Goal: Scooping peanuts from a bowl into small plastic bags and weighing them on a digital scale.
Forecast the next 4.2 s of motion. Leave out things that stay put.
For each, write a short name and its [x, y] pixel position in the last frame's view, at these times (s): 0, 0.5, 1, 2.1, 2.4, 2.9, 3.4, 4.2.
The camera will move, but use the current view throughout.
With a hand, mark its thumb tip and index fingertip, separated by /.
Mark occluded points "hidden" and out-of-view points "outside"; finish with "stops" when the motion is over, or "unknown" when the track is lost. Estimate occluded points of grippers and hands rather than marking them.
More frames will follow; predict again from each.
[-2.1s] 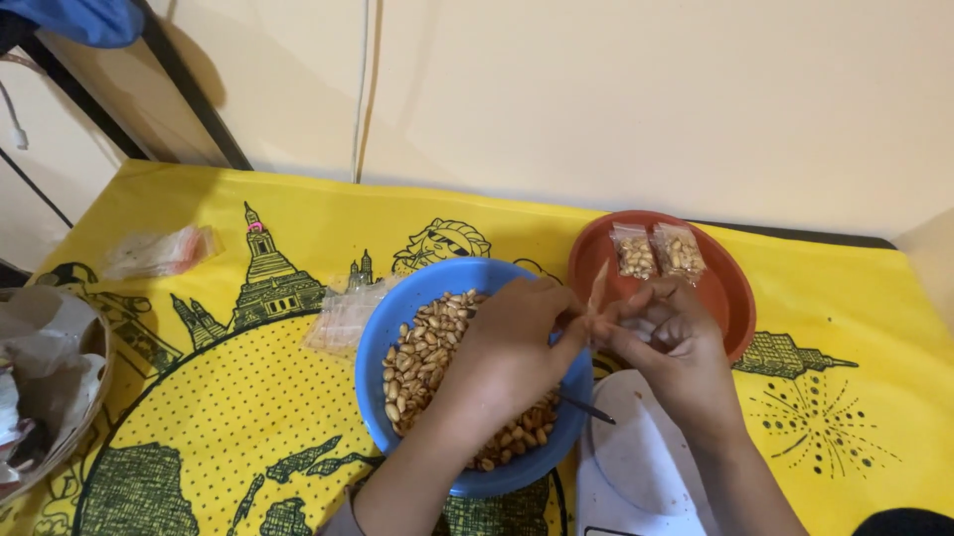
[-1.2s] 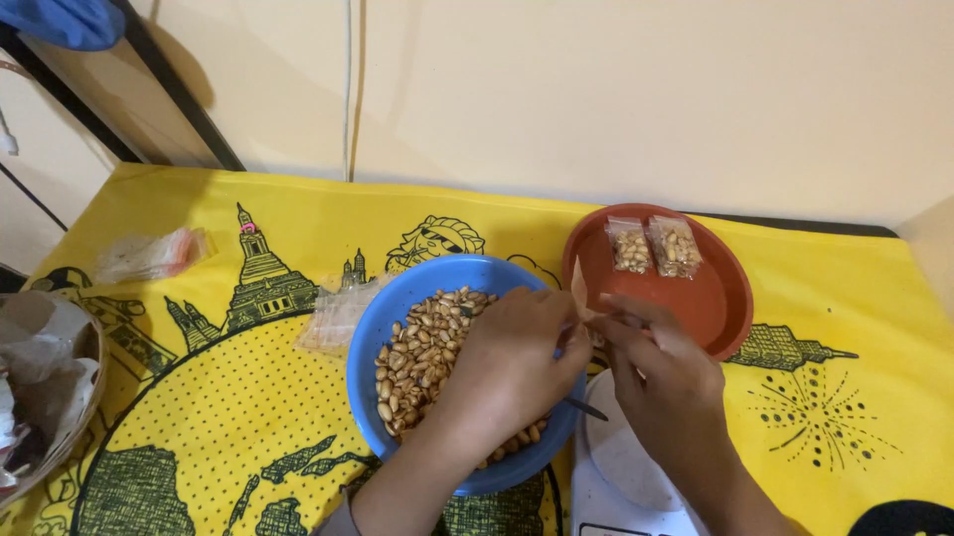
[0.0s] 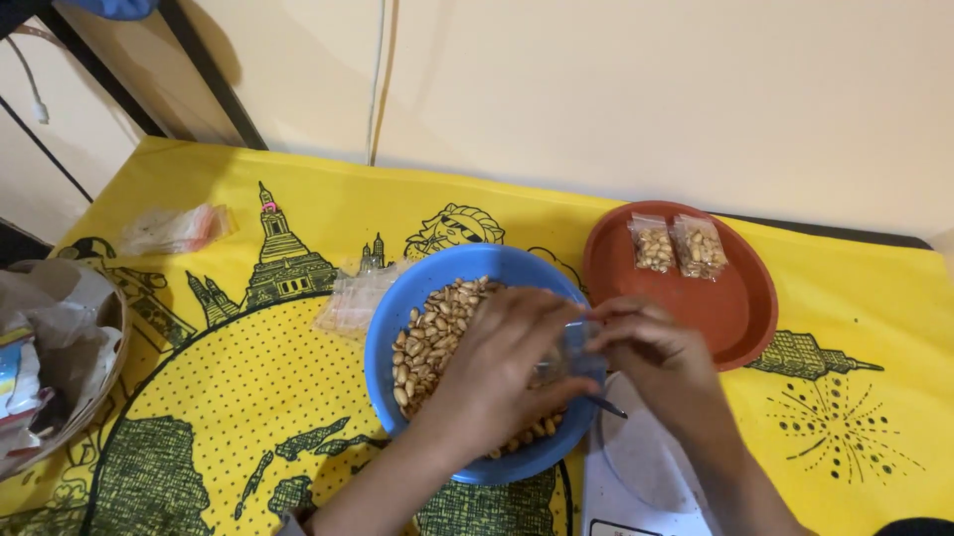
small clear zip bag: [574, 354] [545, 358] [490, 319] [493, 335] [495, 337] [499, 337] [514, 348] [514, 344]
metal spoon: [599, 402] [599, 402] [599, 402] [563, 338] [559, 346] [589, 328] [592, 319] [612, 332]
left hand: [587, 371]/[561, 345] [561, 378]/[558, 329] [508, 322]/[497, 271] [512, 336]/[503, 301] [514, 340]/[506, 304] [514, 344]/[510, 305] [530, 359]/[529, 309] [531, 352]/[529, 312]
right hand: [608, 348]/[595, 341] [577, 364]/[561, 342] [599, 374]/[587, 365] [591, 324]/[585, 317] [578, 335]/[571, 331] [623, 309]/[616, 309] [637, 313]/[626, 312] [649, 347]/[650, 331]

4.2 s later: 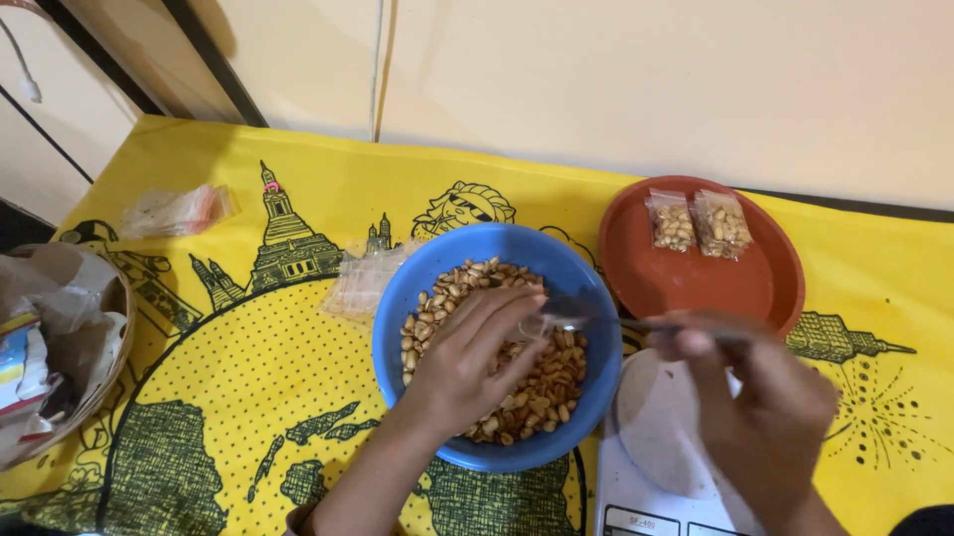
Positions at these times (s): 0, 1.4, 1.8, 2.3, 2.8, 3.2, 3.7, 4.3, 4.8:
small clear zip bag: [526, 333] [519, 333] [522, 342] [511, 325] [514, 327] [516, 329] [523, 349] [532, 366] [571, 356]
metal spoon: [634, 323] [634, 303] [586, 335] [615, 290] [602, 309] [624, 300] [605, 319] [580, 343] [644, 343]
left hand: [544, 341]/[542, 299] [535, 341]/[535, 299] [539, 348]/[538, 296] [524, 331]/[517, 281] [533, 338]/[521, 287] [533, 340]/[525, 287] [545, 358]/[543, 305] [561, 375]/[557, 318] [555, 391]/[564, 325]
right hand: [671, 337]/[672, 320] [687, 284]/[668, 285] [616, 349]/[618, 315] [649, 275]/[647, 267] [634, 283]/[623, 289] [665, 270]/[650, 277] [646, 307]/[632, 308] [599, 348]/[577, 337] [678, 343]/[659, 335]

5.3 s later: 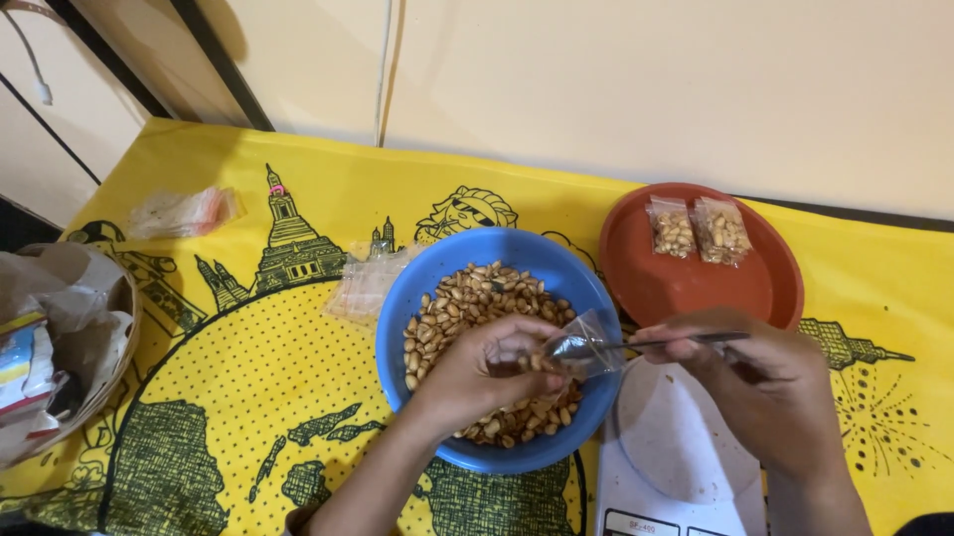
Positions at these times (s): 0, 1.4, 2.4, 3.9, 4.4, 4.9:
small clear zip bag: [572, 351] [569, 359] [539, 432] [499, 340] [524, 362] [540, 386]
metal spoon: [644, 344] [648, 343] [625, 375] [587, 334] [643, 316] [645, 306]
left hand: [553, 380]/[565, 340] [555, 379]/[557, 366] [541, 402]/[551, 425] [476, 298]/[517, 287] [512, 314]/[549, 319] [542, 331]/[579, 342]
right hand: [677, 349]/[668, 335] [680, 344]/[668, 334] [663, 359]/[641, 353] [612, 318]/[605, 310] [685, 294]/[672, 287] [692, 290]/[681, 275]

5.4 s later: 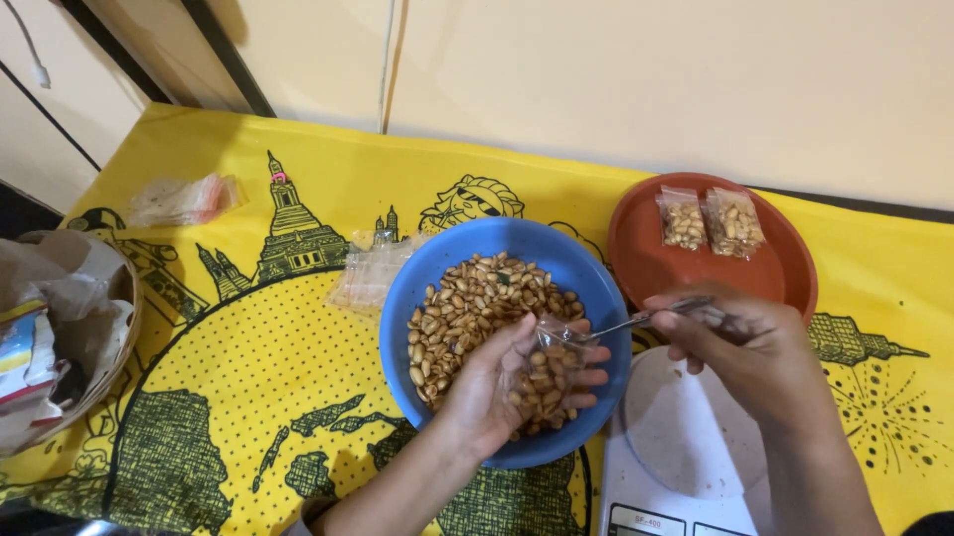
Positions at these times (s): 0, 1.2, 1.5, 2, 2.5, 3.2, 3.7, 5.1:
small clear zip bag: [543, 371] [550, 373] [552, 374] [540, 360] [508, 332] [529, 349] [545, 368] [507, 333]
metal spoon: [626, 323] [644, 326] [659, 325] [670, 284] [585, 327] [640, 320] [655, 297] [600, 314]
left hand: [534, 313]/[587, 326] [550, 326]/[590, 336] [550, 327]/[592, 339] [536, 316]/[576, 313] [480, 293]/[513, 277] [513, 306]/[544, 304] [538, 318]/[570, 325] [477, 297]/[515, 286]
right hand: [668, 318]/[660, 310] [698, 310]/[692, 299] [704, 316]/[700, 302] [717, 283]/[707, 272] [609, 324]/[595, 314] [685, 294]/[672, 294] [710, 283]/[697, 274] [645, 295]/[631, 291]

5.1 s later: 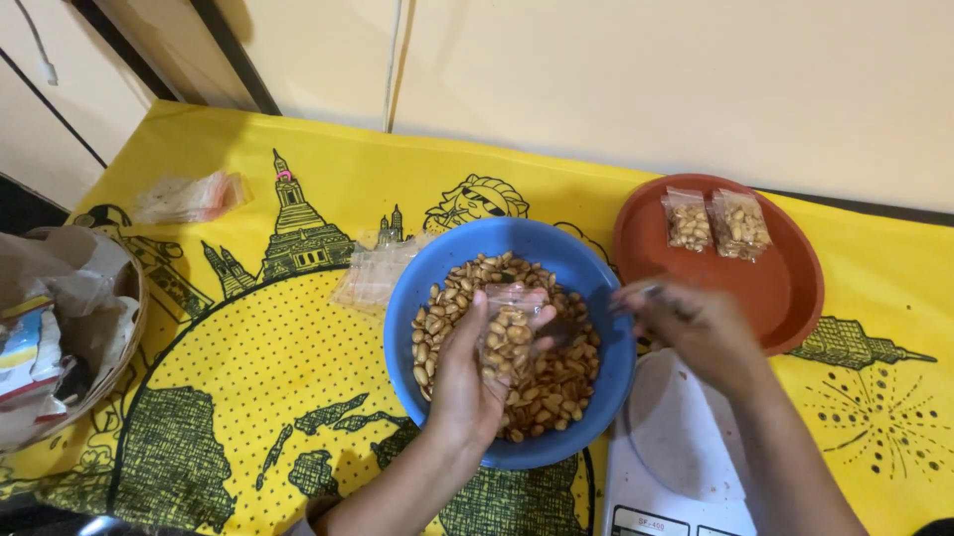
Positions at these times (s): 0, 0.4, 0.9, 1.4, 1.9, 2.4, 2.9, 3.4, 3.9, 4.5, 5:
small clear zip bag: [510, 331] [506, 329] [528, 343] [538, 350] [539, 351] [549, 370] [547, 365] [508, 330] [511, 330] [535, 352] [548, 363]
metal spoon: [604, 313] [600, 326] [657, 289] [624, 305] [638, 301] [666, 313] [672, 293] [596, 320] [626, 312] [647, 297] [672, 302]
left hand: [481, 294]/[518, 284] [479, 293]/[517, 284] [509, 302]/[539, 298] [526, 305]/[562, 307] [526, 305]/[564, 304] [547, 320]/[579, 332] [547, 320]/[579, 330] [482, 295]/[516, 284] [485, 297]/[517, 289] [524, 308]/[559, 310] [537, 315]/[571, 323]
right hand: [649, 294]/[635, 290] [628, 303]/[611, 312] [708, 267]/[688, 275] [677, 300]/[661, 290] [699, 297]/[689, 286] [723, 290]/[706, 289] [725, 277]/[706, 282] [613, 311]/[600, 310] [673, 280]/[657, 292] [706, 288]/[692, 284] [726, 291]/[713, 288]

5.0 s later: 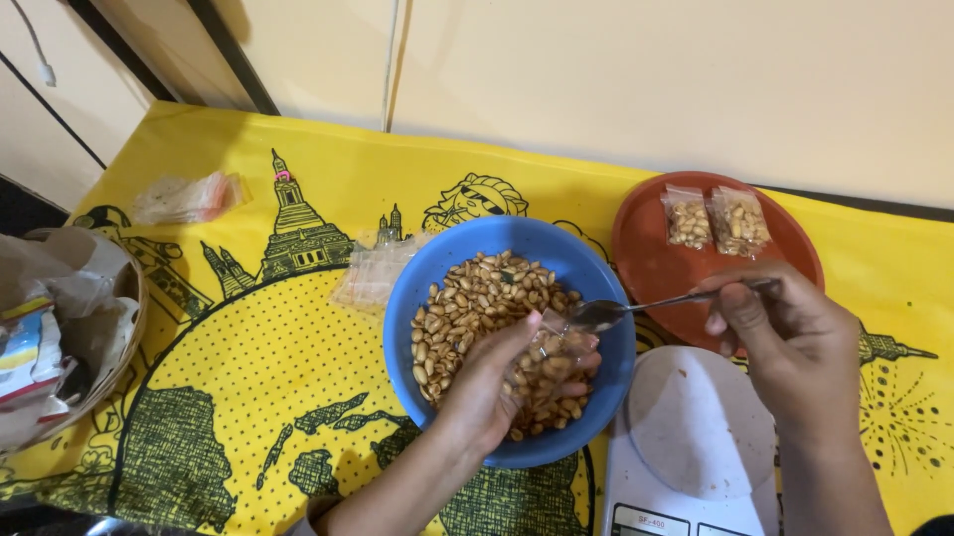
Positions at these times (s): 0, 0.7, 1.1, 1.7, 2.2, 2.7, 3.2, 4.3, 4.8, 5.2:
small clear zip bag: [547, 362] [563, 381] [564, 380] [679, 457] [726, 403] [716, 408] [713, 406] [705, 400] [706, 405] [719, 407]
metal spoon: [671, 301] [679, 330] [779, 318] [905, 466] [882, 487] [884, 496] [889, 521] [807, 451] [792, 445] [800, 445]
left hand: [536, 315]/[570, 322] [589, 380]/[601, 363] [589, 373]/[593, 368] [690, 475]/[701, 432] [718, 409]/[730, 368] [691, 442]/[712, 396] [690, 433]/[702, 391] [681, 421]/[695, 393] [680, 424]/[696, 397] [685, 431]/[701, 401]
right hand: [724, 289]/[711, 286] [736, 296]/[726, 300] [887, 296]/[863, 299] outside outside/[940, 503] outside outside [879, 486]/[850, 471] [857, 471]/[823, 456] [867, 469]/[832, 454]

